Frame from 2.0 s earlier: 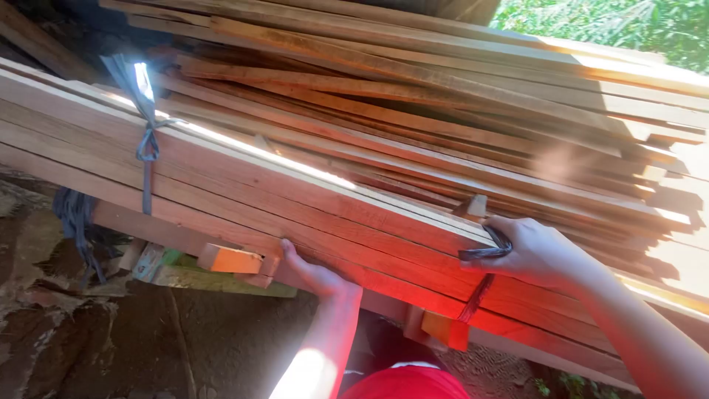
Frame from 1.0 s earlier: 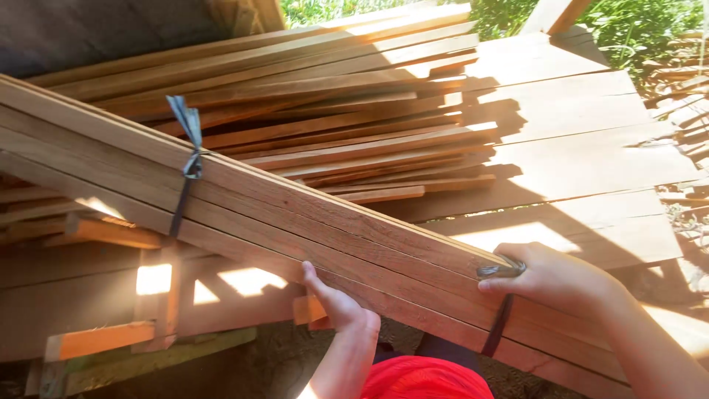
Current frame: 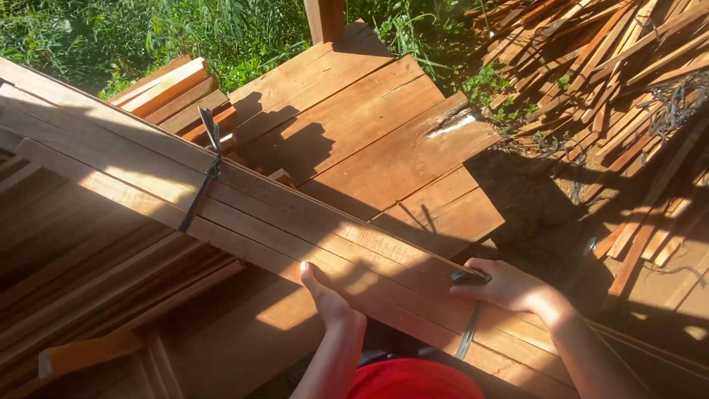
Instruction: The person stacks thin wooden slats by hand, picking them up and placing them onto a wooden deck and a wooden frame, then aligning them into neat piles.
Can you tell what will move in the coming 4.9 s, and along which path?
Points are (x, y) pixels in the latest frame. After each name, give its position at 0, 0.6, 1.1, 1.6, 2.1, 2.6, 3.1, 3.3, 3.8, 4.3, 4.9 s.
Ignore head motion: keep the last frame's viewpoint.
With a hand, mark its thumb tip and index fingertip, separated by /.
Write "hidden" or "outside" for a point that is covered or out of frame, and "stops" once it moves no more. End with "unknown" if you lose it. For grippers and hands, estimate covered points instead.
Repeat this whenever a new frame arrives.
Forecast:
tied bundle of wooden slats: (421, 297) (409, 258) (392, 220) (389, 209) (391, 204) (388, 198) (396, 191) (392, 186) (401, 184) (391, 200) (362, 202)
left hand: (303, 268)/(322, 251) (323, 197)/(335, 198) (324, 155)/(326, 160) (338, 142)/(335, 160) (344, 158)/(336, 169) (353, 184)/(348, 178) (362, 205)/(347, 200) (374, 227)/(365, 225) (373, 231)/(357, 219) (338, 290)/(323, 270) (202, 354)/(186, 330)
right hand: (454, 294)/(463, 283) (431, 269)/(436, 267) (409, 238)/(412, 238) (409, 225)/(410, 236) (413, 222)/(416, 232) (417, 216)/(422, 224) (421, 230)/(424, 232) (418, 232)/(429, 239) (425, 243)/(441, 230) (388, 286)/(407, 255) (241, 340)/(252, 296)

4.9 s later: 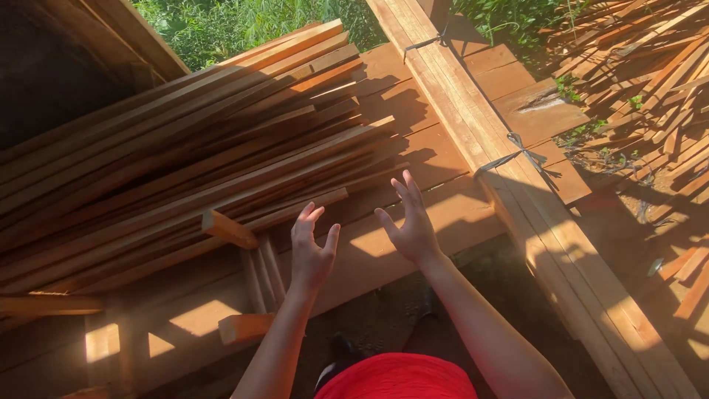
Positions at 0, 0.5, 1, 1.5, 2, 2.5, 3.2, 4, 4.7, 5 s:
long square-ended wooden slat: (188, 250) (188, 250) (188, 250) (188, 250) (188, 250) (192, 284) (180, 280) (111, 232) (154, 346) (214, 328)
left hand: (335, 228)/(321, 211) (248, 255)/(236, 238) (226, 267)/(214, 255) (130, 300)/(124, 288) (165, 302)/(157, 292) (156, 298)/(141, 281) (155, 300)/(143, 283) (84, 258)/(55, 250) (138, 368)/(118, 350) (185, 349)/(176, 338)
right hand: (376, 214)/(393, 181) (302, 233)/(312, 198) (270, 225)/(272, 196) (153, 257)/(156, 233) (168, 289)/(177, 262) (218, 277)/(203, 251) (217, 268)/(205, 247) (109, 237)/(110, 210) (155, 353)/(172, 327) (200, 339)/(207, 319)

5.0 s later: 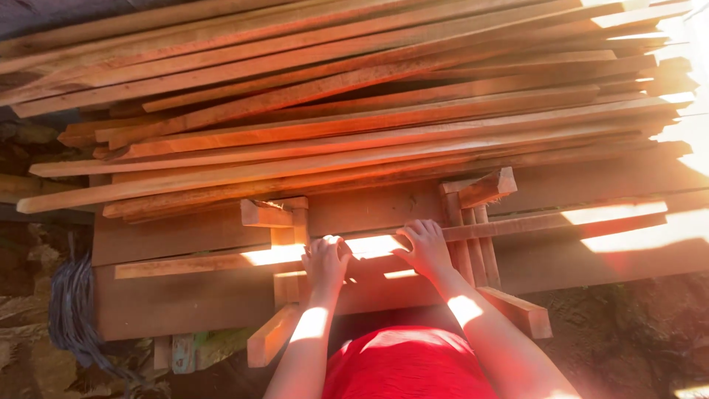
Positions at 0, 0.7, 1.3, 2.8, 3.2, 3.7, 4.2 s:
long square-ended wooden slat: (388, 244) (387, 247) (385, 275) (393, 277) stops
left hand: (348, 256)/(339, 241) (345, 265)/(328, 250) (348, 292)/(332, 277) (353, 291)/(342, 278) stops
right hand: (391, 251)/(399, 233) (405, 254)/(423, 236) (406, 285)/(424, 267) (407, 289)/(416, 266) (405, 282)/(414, 270) stops

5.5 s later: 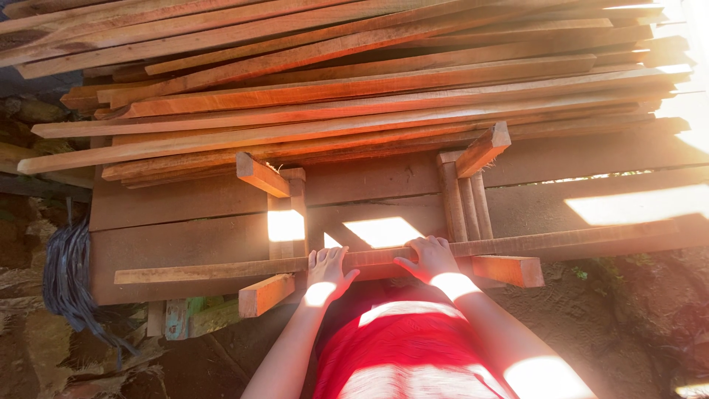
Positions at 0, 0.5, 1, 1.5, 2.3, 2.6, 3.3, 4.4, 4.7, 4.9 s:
wooden slat with pointed tip: (368, 149) (368, 149) (368, 149) (368, 149) (361, 101) (353, 93) (366, 217) (371, 218) (376, 242) (378, 245)
left hand: (356, 272)/(345, 248) (356, 268)/(344, 249) (356, 266)/(347, 249) (366, 228)/(356, 225) (331, 127)/(327, 107) (318, 130)/(313, 109) (351, 235)/(344, 218) (351, 271)/(348, 249) (352, 271)/(338, 238) (352, 271)/(340, 238)
right hand: (397, 261)/(408, 247) (396, 265)/(410, 252) (393, 265)/(403, 246) (385, 219)/(393, 209) (396, 113)/(406, 90) (396, 104)/(401, 77) (397, 229)/(398, 207) (377, 228)/(377, 213) (377, 258)/(380, 235) (378, 262)/(382, 235)

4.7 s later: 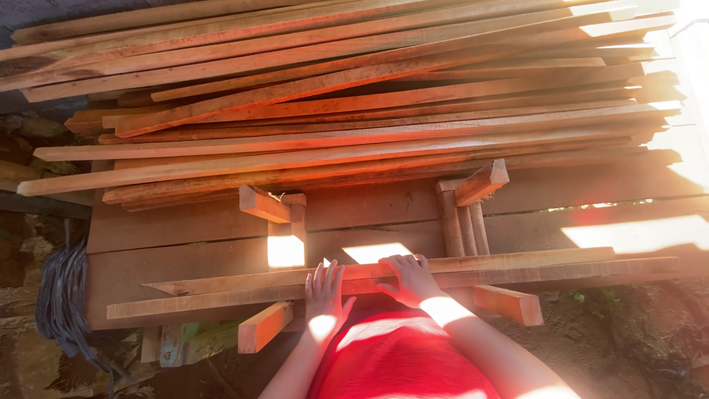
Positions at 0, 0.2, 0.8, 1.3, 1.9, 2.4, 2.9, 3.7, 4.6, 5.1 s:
long square-ended wooden slat: (388, 285) (389, 288) (385, 276) (379, 267) (388, 234) (388, 234) (389, 231) (391, 272) stops
wooden slat with pointed tip: (379, 270) (380, 273) (376, 262) (377, 272) (377, 267) (380, 288) stops
left hand: (354, 299)/(340, 265) (354, 298)/(342, 264) (351, 292)/(347, 266) (344, 278)/(344, 262) (355, 278)/(353, 257) (353, 301)/(350, 282) (366, 307)/(368, 293) stops
right hand: (380, 287)/(382, 263) (380, 291)/(384, 263) (395, 286)/(383, 267) (394, 281)/(392, 268) (392, 265)/(395, 258) (397, 298)/(404, 277) (369, 247)/(383, 239) (376, 281)/(385, 265) (369, 285)/(376, 263) (372, 292)/(376, 269)

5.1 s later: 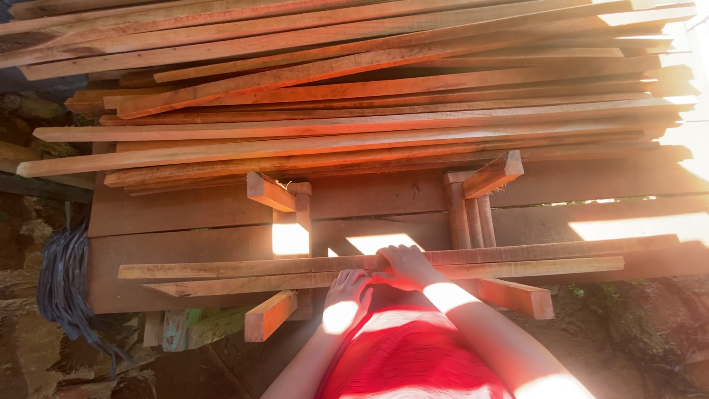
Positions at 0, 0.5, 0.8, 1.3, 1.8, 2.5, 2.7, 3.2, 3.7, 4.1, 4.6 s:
left hand: (370, 291)/(370, 281) (370, 288)/(369, 281) (371, 288)/(369, 282) (371, 288)/(369, 281) (371, 287)/(369, 282) (372, 286)/(369, 283) (372, 287)/(369, 283) (372, 287)/(369, 282) (372, 286)/(368, 282) (372, 285)/(369, 282) (372, 282)/(366, 254)
right hand: (374, 277)/(378, 255) (375, 276)/(378, 255) (374, 276)/(378, 255) (374, 278)/(379, 256) (372, 280)/(379, 256) (375, 273)/(381, 256) (377, 270)/(381, 255) (375, 262)/(380, 251) (380, 263)/(385, 249) (379, 269)/(383, 255) (377, 268)/(387, 255)

